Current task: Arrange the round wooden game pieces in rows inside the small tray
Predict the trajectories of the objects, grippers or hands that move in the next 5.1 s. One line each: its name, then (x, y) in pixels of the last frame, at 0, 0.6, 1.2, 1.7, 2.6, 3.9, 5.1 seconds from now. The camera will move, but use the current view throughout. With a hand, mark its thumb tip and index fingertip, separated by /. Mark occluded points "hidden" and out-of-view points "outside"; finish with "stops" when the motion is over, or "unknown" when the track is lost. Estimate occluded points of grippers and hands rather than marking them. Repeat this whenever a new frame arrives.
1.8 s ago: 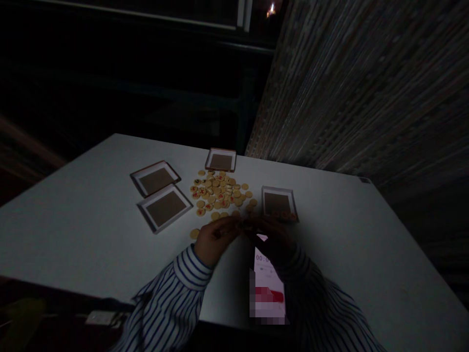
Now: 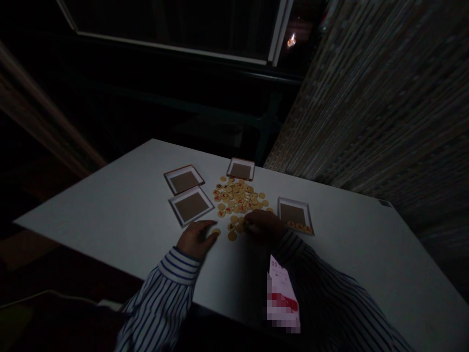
round wooden piece with dark character: (245, 224) (222, 222) (223, 216) stops
round wooden piece with red character: hidden hidden hidden hidden (232, 227) (269, 225) (264, 231)
right hand: (246, 228)/(246, 223) (222, 226)/(222, 219) (234, 225)/(233, 215) (232, 229)/(230, 222) (224, 228)/(226, 229) (268, 227)/(267, 227) (261, 238)/(260, 240)

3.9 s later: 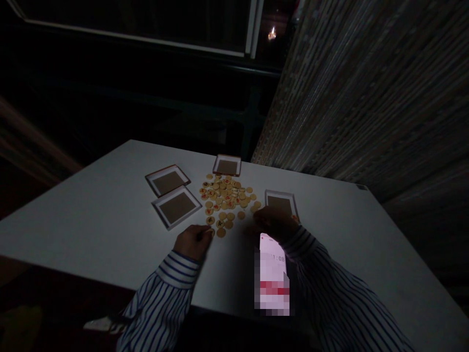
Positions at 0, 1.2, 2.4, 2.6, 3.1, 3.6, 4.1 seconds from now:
round wooden piece with black character: (211, 232) hidden (220, 222) stops
round wooden piece with red character: (256, 218) (252, 224) hidden hidden (262, 213) (282, 212) (283, 210)
round wooden piece with red character: hidden (237, 208) (246, 219) (246, 220) (249, 217) (248, 213) (251, 212)
left hand: (211, 230)/(211, 229) (237, 208)/(239, 206) (248, 223)/(250, 217) (248, 223)/(250, 216) (249, 223)/(249, 216) (251, 221)/(249, 210) (261, 216)/(254, 209)
right hand: (256, 220)/(255, 221) (250, 232)/(249, 233) (252, 217)/(249, 216) (253, 217)/(251, 216) (265, 213)/(261, 212) (284, 208)/(281, 208) (284, 208)/(280, 210)

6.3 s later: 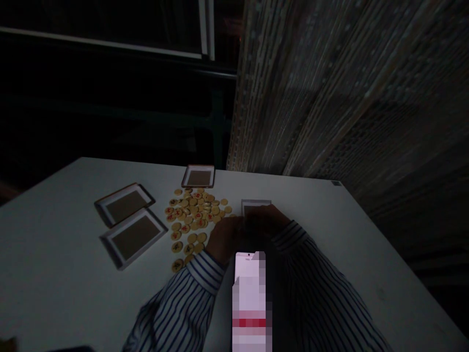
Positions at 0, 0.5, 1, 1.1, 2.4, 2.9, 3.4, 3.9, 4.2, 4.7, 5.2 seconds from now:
left hand: (242, 230)/(246, 221) (246, 227)/(246, 230) (245, 229)/(246, 229) (245, 228)/(246, 229) (245, 228)/(245, 229) (245, 228)/(245, 230) (243, 231)/(245, 228) (243, 231)/(245, 228) (238, 229)/(242, 223) (225, 249)/(233, 237) (229, 252)/(236, 245)
right hand: (249, 222)/(250, 222) (248, 223)/(251, 224) (248, 223)/(251, 224) (248, 223)/(251, 224) (248, 224)/(251, 225) (248, 224)/(251, 225) (266, 218)/(260, 214) (277, 227)/(273, 219) (278, 226)/(274, 219) (273, 228)/(268, 226) (249, 239)/(243, 232)

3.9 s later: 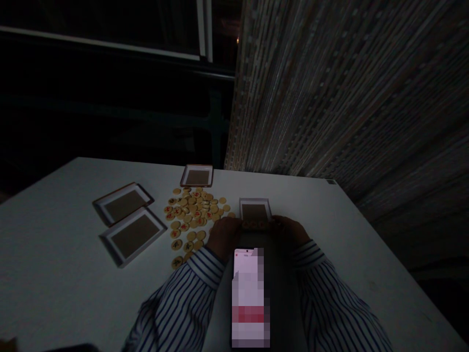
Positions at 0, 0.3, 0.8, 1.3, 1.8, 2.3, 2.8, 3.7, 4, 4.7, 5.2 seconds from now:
round wooden piece with black character: hidden hidden (232, 230) (232, 230) (228, 233) (225, 232) (222, 232) (221, 247) (222, 247) hidden hidden
left hand: (242, 229)/(244, 226) (237, 227)/(241, 221) (224, 245)/(232, 235) (228, 249)/(235, 242) (225, 238)/(229, 232) (223, 232)/(226, 228) (219, 230)/(221, 222) (223, 249)/(222, 240) (223, 252)/(221, 241) (189, 219)/(194, 214) (191, 222)/(197, 216)
right hand: (274, 225)/(271, 217) (275, 224)/(271, 217) (270, 225)/(266, 223) (248, 235)/(242, 229) (249, 240)/(243, 239) (249, 241)/(243, 240) (248, 241)/(242, 240) (249, 240)/(243, 237) (249, 240)/(243, 238) (225, 236)/(224, 234) (215, 233)/(217, 233)

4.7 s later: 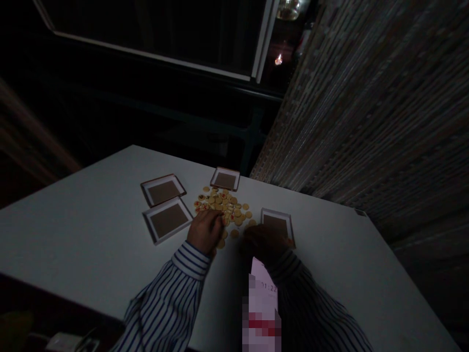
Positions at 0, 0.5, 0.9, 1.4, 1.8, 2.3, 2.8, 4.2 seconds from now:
round wooden piece with red character: (221, 219) (221, 219) (226, 220) (234, 224) (235, 224) (235, 225) (234, 223) (259, 214)
left hand: (218, 217)/(222, 214) (219, 220)/(224, 216) (223, 224)/(229, 220) (231, 234)/(236, 222) (233, 231)/(235, 222) (237, 228)/(237, 222) (238, 229)/(233, 220) (265, 218)/(258, 209)
right hand: (246, 241)/(244, 239) (237, 236)/(237, 236) unknown

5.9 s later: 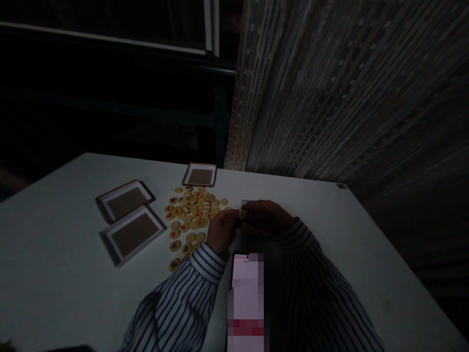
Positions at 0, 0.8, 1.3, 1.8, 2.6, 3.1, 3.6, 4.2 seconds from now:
left hand: (239, 213)/(240, 214) (247, 227)/(249, 219) (246, 227)/(247, 217) (245, 227)/(247, 219) (244, 228)/(246, 218) (245, 227)/(247, 220) (246, 228)/(247, 221) (244, 232)/(247, 220)
right hand: (242, 217)/(242, 214) (247, 218)/(249, 217) (247, 218)/(249, 219) (246, 220)/(248, 219) (246, 223)/(248, 220) (247, 222)/(248, 219) (254, 216)/(252, 214) (275, 231)/(272, 214)

